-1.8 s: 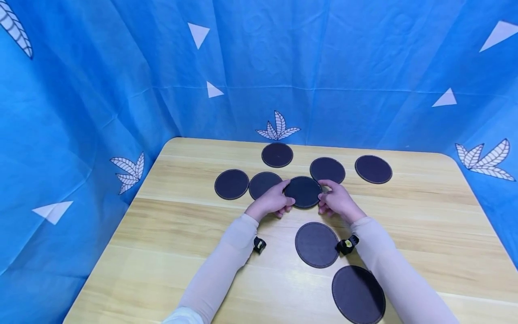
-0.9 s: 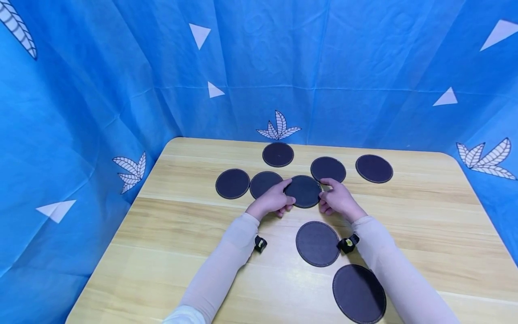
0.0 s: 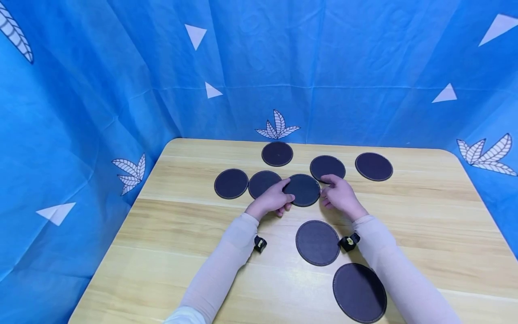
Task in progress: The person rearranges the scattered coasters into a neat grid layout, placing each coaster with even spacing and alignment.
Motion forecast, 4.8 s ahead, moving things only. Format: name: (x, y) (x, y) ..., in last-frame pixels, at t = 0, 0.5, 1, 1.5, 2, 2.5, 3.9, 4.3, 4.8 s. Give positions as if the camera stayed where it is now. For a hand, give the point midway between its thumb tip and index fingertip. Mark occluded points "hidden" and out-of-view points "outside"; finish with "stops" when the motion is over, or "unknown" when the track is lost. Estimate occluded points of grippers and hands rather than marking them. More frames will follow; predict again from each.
round dark coaster: (328, 169) (328, 169) (330, 168) (337, 167) (340, 170) (344, 178) (340, 190) stops
left hand: (290, 187) (304, 174) (317, 164) (320, 162) (320, 165) (324, 171) (322, 179) (322, 178) (319, 184)
right hand: (321, 183) (340, 171) (343, 169) (354, 166) (353, 166) (357, 173) (352, 188) (352, 188) (356, 197)

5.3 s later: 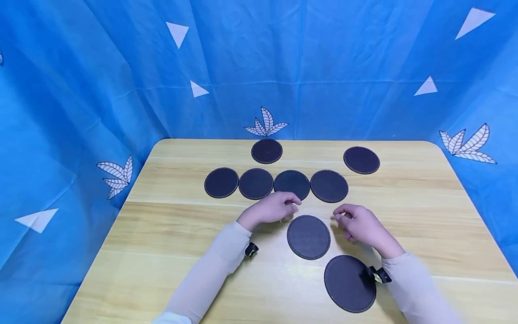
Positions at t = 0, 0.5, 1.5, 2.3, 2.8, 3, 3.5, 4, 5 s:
round dark coaster: (308, 238) (308, 238) (299, 228) (278, 222) (264, 221) (259, 222) (246, 221) (235, 219) (217, 223)
left hand: (296, 207) (289, 226) (278, 223) (257, 218) (245, 218) (240, 218) (227, 217) (216, 216) (200, 218)
right hand: (333, 217) (324, 236) (311, 225) (289, 218) (275, 217) (270, 217) (256, 217) (245, 215) (228, 221)

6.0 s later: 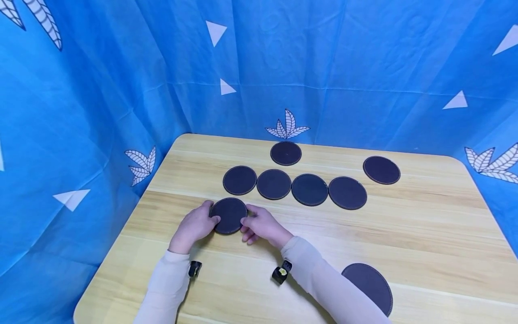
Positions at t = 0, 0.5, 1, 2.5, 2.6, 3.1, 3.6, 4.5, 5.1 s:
round dark coaster: (367, 292) (367, 292) (367, 292) (367, 292) (367, 292) (367, 292) (359, 292) (350, 280) (348, 278)
right hand: (239, 213) (239, 212) (238, 212) (337, 258) (345, 262) (386, 281) (377, 290) (371, 282) (368, 277)

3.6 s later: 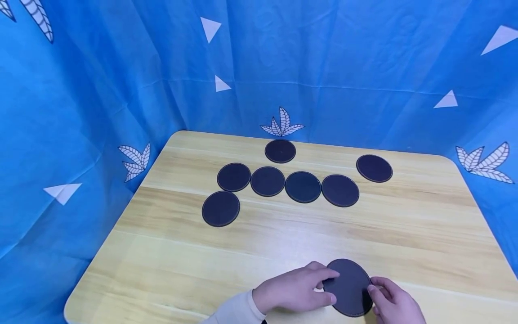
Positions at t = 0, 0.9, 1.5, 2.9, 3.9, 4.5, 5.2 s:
round dark coaster: (348, 287) (340, 275) (338, 273) (325, 255) (315, 248) (307, 247) (301, 243)
left hand: (335, 288) (327, 275) (324, 272) (307, 248) (294, 242) (285, 239) (277, 237)
right hand: (367, 286) (361, 278) (359, 273) (343, 254) (332, 247) (325, 243) (319, 240)

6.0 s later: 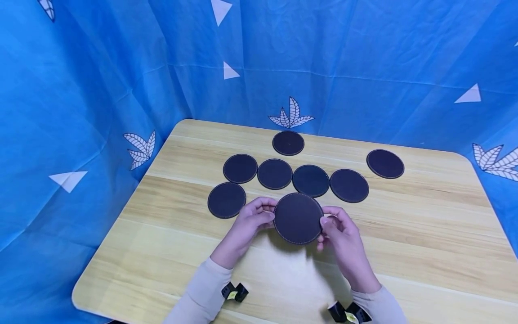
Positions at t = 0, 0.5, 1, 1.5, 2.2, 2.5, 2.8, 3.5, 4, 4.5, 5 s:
round dark coaster: (298, 219) (292, 208) (287, 206) (283, 205) (273, 209) (271, 210) (269, 211) (266, 210) stops
left hand: (274, 212) (267, 202) (263, 197) (264, 198) (255, 201) (252, 203) (250, 204) (251, 203) (251, 201) (252, 201) (234, 196)
right hand: (318, 217) (310, 202) (303, 199) (299, 199) (287, 208) (285, 211) (282, 213) (280, 213) stops

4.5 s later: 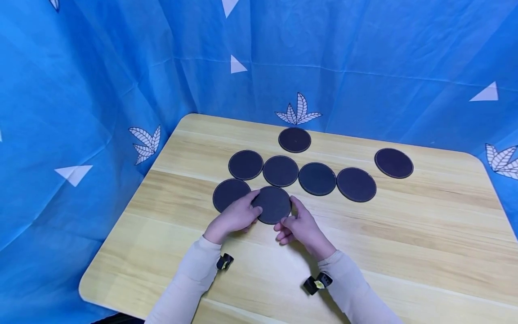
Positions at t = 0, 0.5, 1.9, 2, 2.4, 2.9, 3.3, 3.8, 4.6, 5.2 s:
round dark coaster: (295, 140) (295, 140) (295, 140) (295, 140) (295, 140) (295, 140) (296, 140) (299, 137) (306, 133) (310, 131)
left hand: (258, 199) (240, 193) (264, 183) (271, 179) (282, 150) (280, 136) (277, 140) (284, 138) (289, 135) (291, 136)
right hand: (284, 209) (284, 209) (288, 187) (289, 180) (302, 149) (310, 137) (307, 139) (308, 136) (311, 132) (319, 132)

